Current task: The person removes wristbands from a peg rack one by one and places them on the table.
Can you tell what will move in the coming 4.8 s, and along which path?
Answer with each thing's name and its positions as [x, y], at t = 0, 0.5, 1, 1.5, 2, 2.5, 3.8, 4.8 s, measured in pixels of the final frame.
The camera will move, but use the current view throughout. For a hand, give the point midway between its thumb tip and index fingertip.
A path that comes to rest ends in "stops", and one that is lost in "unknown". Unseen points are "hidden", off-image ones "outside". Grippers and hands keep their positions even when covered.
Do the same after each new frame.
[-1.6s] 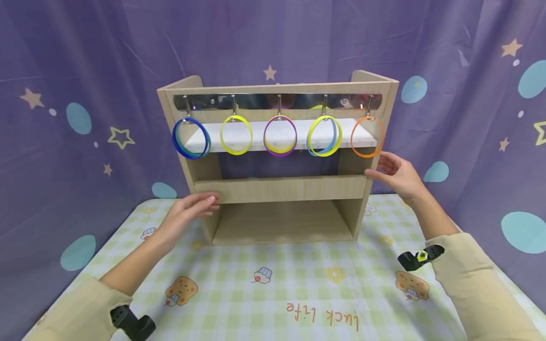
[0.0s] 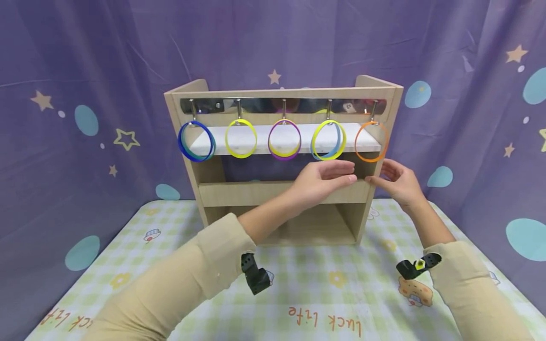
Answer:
orange wristband: [371, 142] [371, 142] [377, 142] [382, 142] [390, 140] [383, 165] [340, 223] [337, 278]
left hand: [348, 173] [357, 154] [365, 151] [368, 147] [369, 139] [361, 160] [322, 220] [322, 274]

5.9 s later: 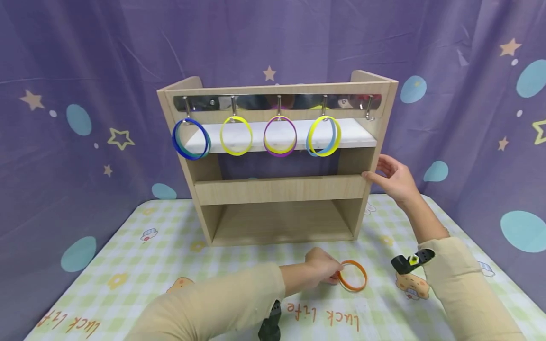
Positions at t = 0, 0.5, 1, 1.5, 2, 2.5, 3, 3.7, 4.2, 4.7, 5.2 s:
yellow wristband: [325, 135] [325, 135] [325, 135] [325, 135] [325, 135] [326, 136] [331, 135] [341, 165] [339, 194] [332, 222] [325, 246]
left hand: [336, 270] [326, 258] [316, 217] [313, 175] [311, 156] [313, 151] [315, 145] [321, 155] [320, 184] [316, 212] [311, 236]

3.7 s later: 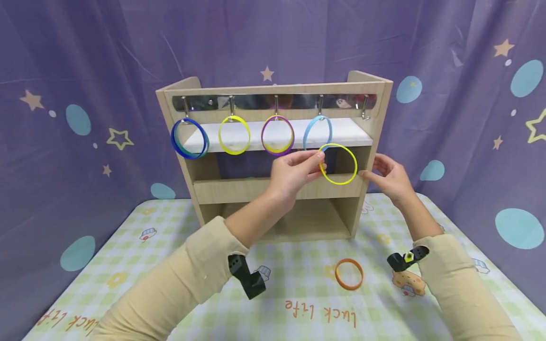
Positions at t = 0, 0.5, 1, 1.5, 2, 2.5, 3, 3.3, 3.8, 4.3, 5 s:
yellow wristband: [338, 164] [336, 193] [329, 220] [322, 244] [318, 268] [320, 274] stops
left hand: [318, 154] [317, 182] [313, 211] [308, 235] [305, 258] [306, 264] [299, 256] [296, 244] [298, 218] [300, 197] [306, 163]

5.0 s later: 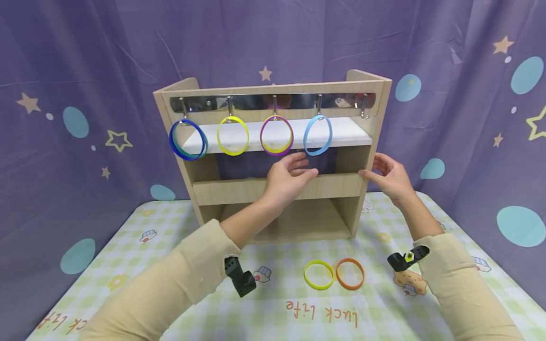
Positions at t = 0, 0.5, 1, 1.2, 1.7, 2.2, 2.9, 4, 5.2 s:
light blue wristband: [317, 135] [320, 136] [323, 133] [324, 133] [334, 139] [325, 172] [306, 201] [289, 232] [288, 264]
left hand: [306, 163] [312, 157] [311, 149] [311, 146] [311, 138] [304, 164] [286, 193] [270, 224] [270, 257]

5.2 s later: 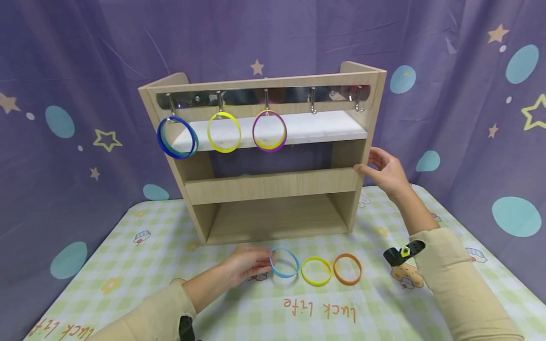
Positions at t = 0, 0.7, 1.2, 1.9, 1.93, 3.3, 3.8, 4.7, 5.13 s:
purple wristband: [270, 131] [270, 131] [270, 131] [270, 131] [270, 131] [270, 131] [270, 131] [280, 130] [285, 165]
left hand: [266, 255] [266, 261] [266, 262] [268, 264] [268, 264] [263, 177] [253, 151] [261, 142] [264, 158]

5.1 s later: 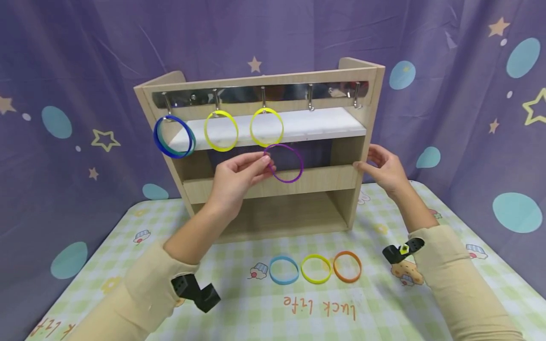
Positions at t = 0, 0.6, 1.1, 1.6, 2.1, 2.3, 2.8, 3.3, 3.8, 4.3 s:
purple wristband: [283, 163] [279, 184] [273, 194] [264, 206] [256, 226] [254, 238] [252, 257] [253, 270] stops
left hand: [262, 157] [260, 175] [254, 185] [245, 198] [239, 219] [238, 231] [237, 250] [240, 262] [240, 262] [240, 248]

